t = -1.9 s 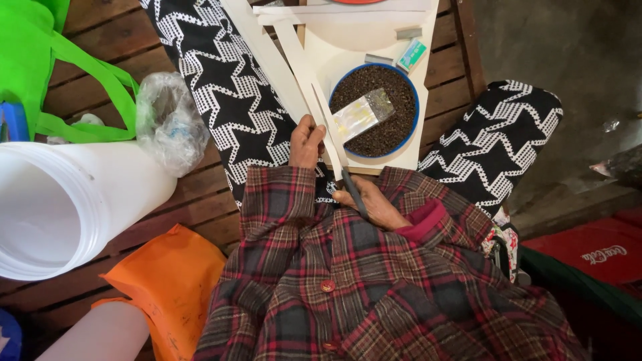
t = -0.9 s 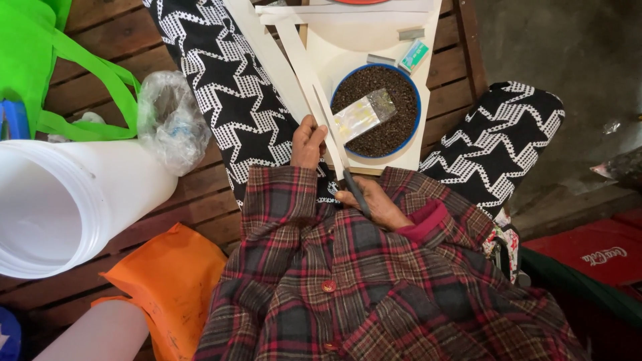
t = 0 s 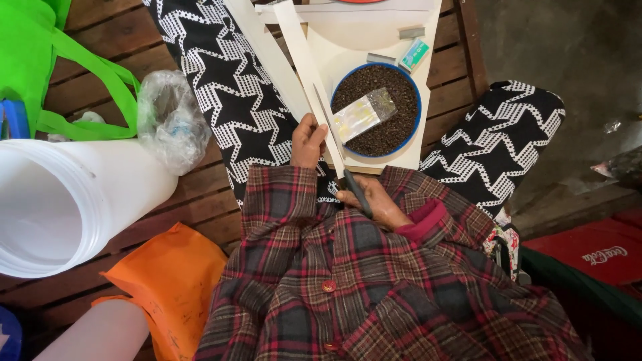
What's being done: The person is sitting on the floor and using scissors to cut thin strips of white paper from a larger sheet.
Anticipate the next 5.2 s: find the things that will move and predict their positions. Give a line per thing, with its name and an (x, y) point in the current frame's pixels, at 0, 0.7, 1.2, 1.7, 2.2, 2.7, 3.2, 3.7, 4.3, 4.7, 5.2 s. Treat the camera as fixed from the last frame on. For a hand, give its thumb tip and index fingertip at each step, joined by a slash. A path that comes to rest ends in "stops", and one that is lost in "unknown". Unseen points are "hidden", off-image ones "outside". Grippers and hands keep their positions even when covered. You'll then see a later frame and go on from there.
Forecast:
white paper strip, slit lengthwise: (311, 88) (315, 91) (327, 98) (326, 101) (326, 102) (324, 102) (320, 103) stops
left hand: (324, 126)/(323, 133) (314, 99)/(312, 110) (328, 118)/(324, 130) (329, 125)/(326, 136) (329, 125)/(324, 137) (329, 126)/(324, 136) (322, 120)/(321, 126) (321, 119)/(321, 130) stops
right hand: (338, 196)/(346, 200) (341, 195)/(343, 193) (337, 190)/(339, 178) (337, 186)/(340, 177) (333, 188)/(335, 178) (332, 189)/(340, 186) (331, 188)/(340, 184) (334, 189)/(334, 181) (333, 192)/(333, 186) (332, 191)/(332, 187) (330, 192)/(335, 192)

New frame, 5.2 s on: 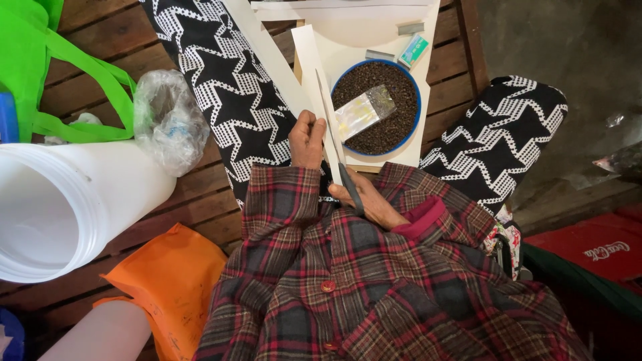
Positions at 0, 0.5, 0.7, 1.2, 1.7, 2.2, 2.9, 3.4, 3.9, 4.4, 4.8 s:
left hand: (321, 119)/(319, 131) (321, 121)/(319, 133) (322, 120)/(320, 132) (321, 121)/(320, 133) (322, 121)/(320, 133) (321, 121)/(319, 132) (320, 121)/(318, 133) (321, 121)/(318, 133) (322, 122)/(319, 132) (314, 105)/(313, 116) (304, 88)/(305, 101)

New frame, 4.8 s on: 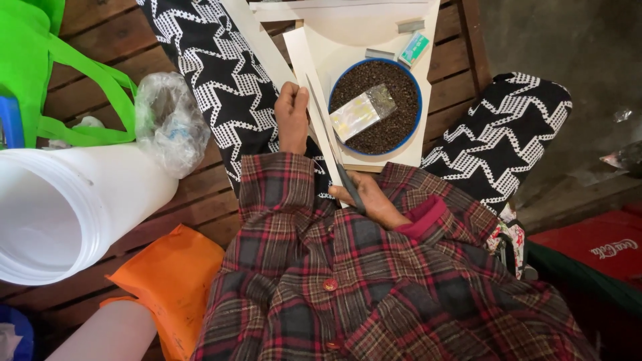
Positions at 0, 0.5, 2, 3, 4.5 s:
white paper strip, slit lengthwise: (316, 112) (325, 120) (325, 126) (327, 128) (314, 134)
left hand: (302, 89)/(303, 102) (315, 104)/(316, 114) (317, 115)/(315, 125) (317, 113)/(320, 125) (298, 114)/(304, 124)
right hand: (330, 191)/(341, 195) (333, 188)/(335, 184) (329, 185)/(334, 179) (331, 184)/(332, 172) (327, 189)/(324, 177)

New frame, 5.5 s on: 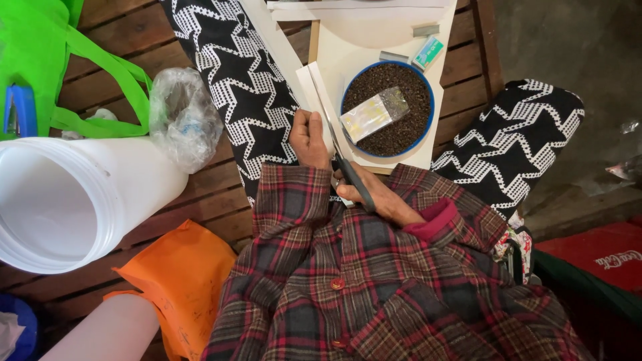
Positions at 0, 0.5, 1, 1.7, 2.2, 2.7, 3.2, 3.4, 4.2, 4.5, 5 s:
white paper strip, slit lengthwise: (328, 134) (328, 136) (328, 135) (327, 136) (327, 136) (326, 136) (327, 136) (327, 136) (329, 134) (335, 141) (340, 147)
left hand: (313, 115)/(320, 125) (315, 115)/(321, 127) (314, 114)/(320, 128) (315, 115)/(320, 128) (314, 115)/(319, 129) (313, 115)/(318, 128) (313, 115)/(318, 128) (314, 115)/(319, 129) (311, 97)/(316, 112) (321, 111)/(328, 122) (331, 121)/(336, 133)
right hand: (337, 189)/(335, 177) (337, 188)/(336, 178) (336, 186)/(334, 181) (335, 190)/(333, 184) (333, 191)/(333, 188) (335, 190)/(334, 190) (334, 191)/(335, 192) (332, 189)/(335, 190) (334, 185)/(340, 188) (336, 186)/(336, 176) (337, 183)/(338, 182)

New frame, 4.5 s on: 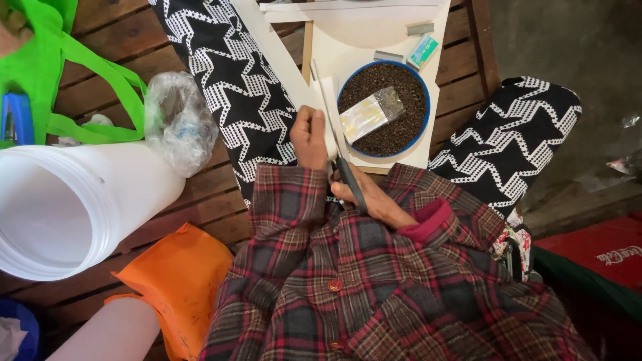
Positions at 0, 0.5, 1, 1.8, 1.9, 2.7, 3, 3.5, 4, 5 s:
black-handled scissors: (337, 146) (341, 143) (341, 142) (375, 133) (375, 133) (394, 105) (391, 102) stops
white paper strip, slit lengthwise: (330, 142) (336, 148) (336, 150) (329, 156) (327, 155) (332, 153) (329, 149) (320, 156) (313, 151) (306, 133)
left hand: (316, 112)/(323, 124) (326, 122)/(331, 135) (326, 124)/(331, 136) (303, 117)/(300, 112) (319, 113)/(304, 108) (324, 109)/(309, 101) (319, 99)/(305, 99) (301, 107)/(291, 107) (272, 105)/(289, 123) (260, 112)/(291, 101)
right hand: (333, 187)/(333, 177) (333, 184)/(334, 183) (333, 179)/(341, 186) (363, 181)/(362, 165) (364, 181)/(366, 163) (406, 142)/(420, 125) (396, 157)/(423, 122) (344, 155)/(348, 155) (336, 153)/(345, 151) (327, 153)/(333, 167)

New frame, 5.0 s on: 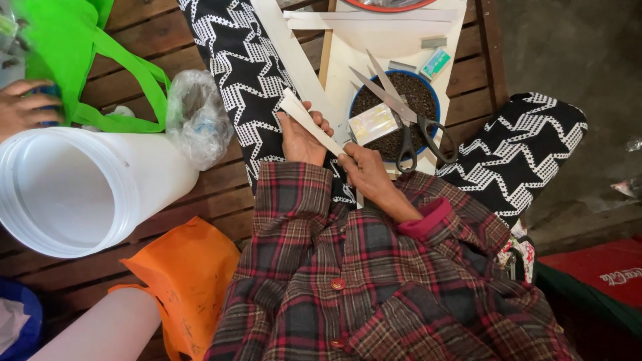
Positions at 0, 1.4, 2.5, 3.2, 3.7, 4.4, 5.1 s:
white paper strip, slit lengthwise: (321, 135) (361, 24) (367, 16) stops
long white paper strip: hidden hidden hidden (294, 58) (310, 67) (304, 79) (309, 60)
long white paper strip: hidden hidden hidden hidden (317, 59) (340, 67) (326, 80)
left hand: (276, 114)/(306, 104) (290, 21)/(297, 27) (267, 80)/(260, 66) (306, 90)/(288, 74) (328, 96)/(325, 94) (319, 103)/(296, 84) (327, 102)/(325, 110)
right hand: (339, 156)/(345, 169) (429, 38)/(433, 32) (312, 109)/(309, 96) (320, 96)/(316, 69) (336, 120)/(338, 113) (356, 112)/(358, 116) (344, 118)/(349, 133)

